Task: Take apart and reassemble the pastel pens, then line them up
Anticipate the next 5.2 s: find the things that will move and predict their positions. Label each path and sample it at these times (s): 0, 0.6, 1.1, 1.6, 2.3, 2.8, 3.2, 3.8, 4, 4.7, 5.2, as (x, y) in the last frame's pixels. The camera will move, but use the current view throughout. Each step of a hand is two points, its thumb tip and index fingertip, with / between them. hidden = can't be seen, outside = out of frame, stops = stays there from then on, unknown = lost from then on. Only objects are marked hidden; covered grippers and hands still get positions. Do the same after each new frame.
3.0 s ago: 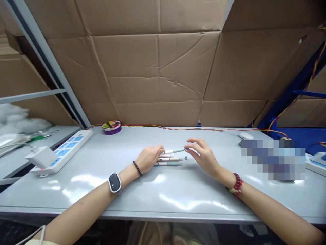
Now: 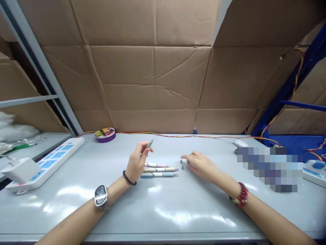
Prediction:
pastel green and white pen: (148, 147) (151, 160) (150, 157) stops
pastel yellow and white pen: (160, 169) (160, 169) (160, 169) (163, 173) (163, 160) (166, 162) (166, 165) (165, 164) (165, 164) (165, 168) (166, 168)
silver cone pen tip: (181, 161) (180, 160) hidden hidden (189, 151) (186, 156) (183, 160) (183, 161) (182, 161) (182, 168) (181, 171)
left hand: (149, 148)/(151, 149) (155, 158)/(158, 158) (157, 160)/(160, 158) (161, 170)/(160, 170) (159, 160)/(160, 161) (161, 163)/(162, 164) (163, 164)/(163, 166) (163, 166)/(162, 164) (162, 165)/(162, 163) (162, 167)/(165, 168) (162, 168)/(166, 167)
right hand: (191, 163)/(183, 160) (187, 161)/(178, 158) (186, 164)/(178, 165) (186, 164)/(181, 166) (191, 155)/(189, 152) (188, 159)/(186, 157) (186, 163)/(183, 161) (185, 163)/(182, 162) (183, 162)/(180, 162) (182, 166)/(186, 175) (182, 166)/(191, 180)

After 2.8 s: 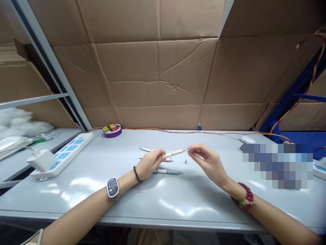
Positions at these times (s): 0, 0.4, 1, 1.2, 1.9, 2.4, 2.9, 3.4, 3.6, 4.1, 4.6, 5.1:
pastel yellow and white pen: (169, 154) (169, 157) (169, 157) (168, 157) (168, 161) (169, 161) (168, 162) (170, 164) (168, 160) (165, 167) (162, 162) (162, 162)
pastel blue and white pen: (164, 171) (164, 171) (164, 171) (164, 171) (164, 171) (164, 171) (164, 171) (164, 171) (164, 171) (164, 171) (168, 160) (167, 147)
silver cone pen tip: (190, 150) (187, 155) (186, 155) (185, 156) (185, 162) (184, 165) (183, 169) (181, 168) (180, 168) stops
left hand: (165, 157)/(165, 158) (167, 158)/(167, 160) (167, 159)/(166, 158) (165, 158)/(166, 157) (166, 160)/(168, 162) (166, 162)/(170, 161) (166, 161)/(169, 160) (167, 164)/(173, 163) (167, 162)/(169, 163) (167, 170)/(166, 167) (169, 172)/(170, 170) (165, 166)/(166, 171)
right hand: (191, 153)/(189, 151) (189, 157)/(186, 155) (188, 157)/(185, 156) (186, 157)/(183, 157) (185, 160)/(189, 169) (185, 160)/(193, 174) (184, 166)/(190, 177) (185, 165)/(191, 174) (184, 162)/(192, 174) (186, 161)/(183, 163) (186, 158)/(182, 157) (188, 163)/(184, 162)

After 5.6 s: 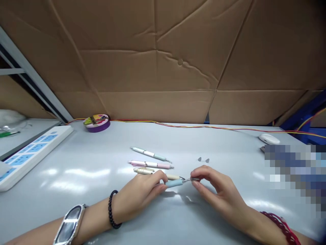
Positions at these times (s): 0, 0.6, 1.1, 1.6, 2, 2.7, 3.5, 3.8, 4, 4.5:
pastel blue and white pen: (164, 185) (163, 193) (165, 200) (164, 197) (163, 200) (163, 204) (153, 217) (154, 217) (159, 214) (163, 212)
silver cone pen tip: (194, 179) (190, 189) (188, 199) (187, 195) (185, 198) (185, 197) (185, 203) (185, 200) stops
left hand: (163, 184)/(164, 188) (166, 190)/(168, 189) (170, 203)/(169, 202) (169, 200)/(166, 202) (169, 201)/(166, 205) (171, 200)/(167, 205) (172, 204)/(164, 211) (170, 203)/(168, 217) (173, 200)/(167, 214) (176, 209)/(168, 218)
right hand: (196, 183)/(192, 181) (193, 190)/(188, 190) (190, 199)/(199, 209) (191, 200)/(183, 195) (190, 204)/(182, 197) (189, 205)/(182, 198) (191, 205)/(183, 207) (191, 207)/(185, 207) (187, 203)/(187, 204) (189, 196)/(190, 203)

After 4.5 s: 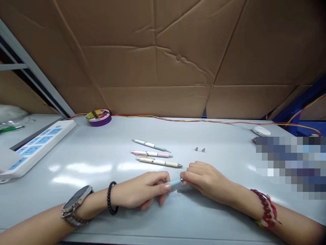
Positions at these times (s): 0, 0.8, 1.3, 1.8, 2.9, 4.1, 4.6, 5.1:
pastel blue and white pen: (163, 187) (159, 190) (163, 181) (165, 179) (165, 178) (166, 177) (168, 183) (163, 179)
silver cone pen tip: (182, 180) (184, 181) (185, 180) (184, 178) hidden hidden hidden (188, 173)
left hand: (173, 186)/(167, 195) (174, 188)/(171, 189) (172, 186)/(168, 184) (171, 184)/(170, 181) (174, 182)/(169, 180) (178, 182)/(173, 178) (177, 180)/(174, 184) (171, 179)/(169, 179)
right hand: (185, 178)/(186, 184) (188, 182)/(188, 185) (185, 183)/(188, 187) (184, 180)/(188, 184) (185, 166)/(198, 181) (185, 159)/(199, 174) (192, 173)/(195, 182) (188, 177)/(188, 176)

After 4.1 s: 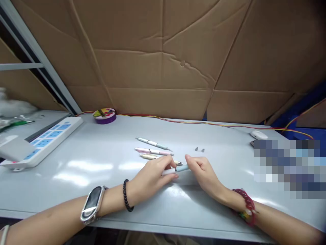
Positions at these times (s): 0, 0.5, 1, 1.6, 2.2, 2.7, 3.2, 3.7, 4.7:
pastel green and white pen: (154, 144) (154, 144) (154, 144) (154, 144) (154, 144) (154, 144) (154, 144) (154, 144) (164, 151)
pastel blue and white pen: (168, 171) (169, 176) (164, 172) (171, 178) (170, 175) (171, 175) (165, 168) (163, 163) (163, 163)
silver cone pen tip: hidden hidden (188, 169) (187, 178) (187, 172) (185, 172) (182, 173) (182, 166) (182, 166)
left hand: (179, 176)/(174, 173) (178, 173)/(175, 178) (173, 173)/(171, 173) (171, 177)/(171, 178) (172, 173)/(171, 180) (168, 172)/(169, 176) (168, 167)/(170, 163) (151, 142)/(151, 143) (161, 151)/(164, 152)
right hand: (186, 156)/(198, 170) (193, 168)/(195, 177) (188, 172)/(188, 172) (188, 183)/(191, 183) (187, 175)/(187, 177) (182, 177)/(195, 194) (197, 149)/(189, 145) (197, 153)/(188, 153) (200, 160)/(199, 154)

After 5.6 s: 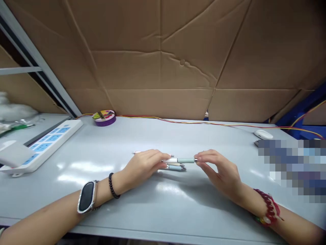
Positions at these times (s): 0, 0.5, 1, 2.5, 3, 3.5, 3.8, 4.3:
pastel green and white pen: (172, 161) (172, 168) (173, 169) (165, 162) stops
pastel pink and white pen: (140, 152) (140, 152) (140, 152) (160, 152) (153, 145) (157, 156) (162, 151) (165, 154)
silver cone pen tip: (197, 161) (198, 167) (199, 167) (182, 157) stops
silver cone pen tip: (204, 151) (204, 151) hidden hidden hidden hidden (194, 152) (190, 156)
left hand: (166, 164)/(172, 159) (171, 177)/(172, 164) (166, 171)/(161, 172) (159, 154)/(160, 154) (150, 144)/(153, 144) (155, 156)/(158, 157) (158, 153)/(163, 152) (160, 155)/(165, 154)
right hand: (201, 164)/(198, 161) (201, 165)/(195, 163) (200, 174)/(195, 154) (201, 149)/(199, 145) (203, 154)/(199, 156) (198, 155)/(193, 157) (196, 154)/(192, 153) (193, 160)/(190, 158)

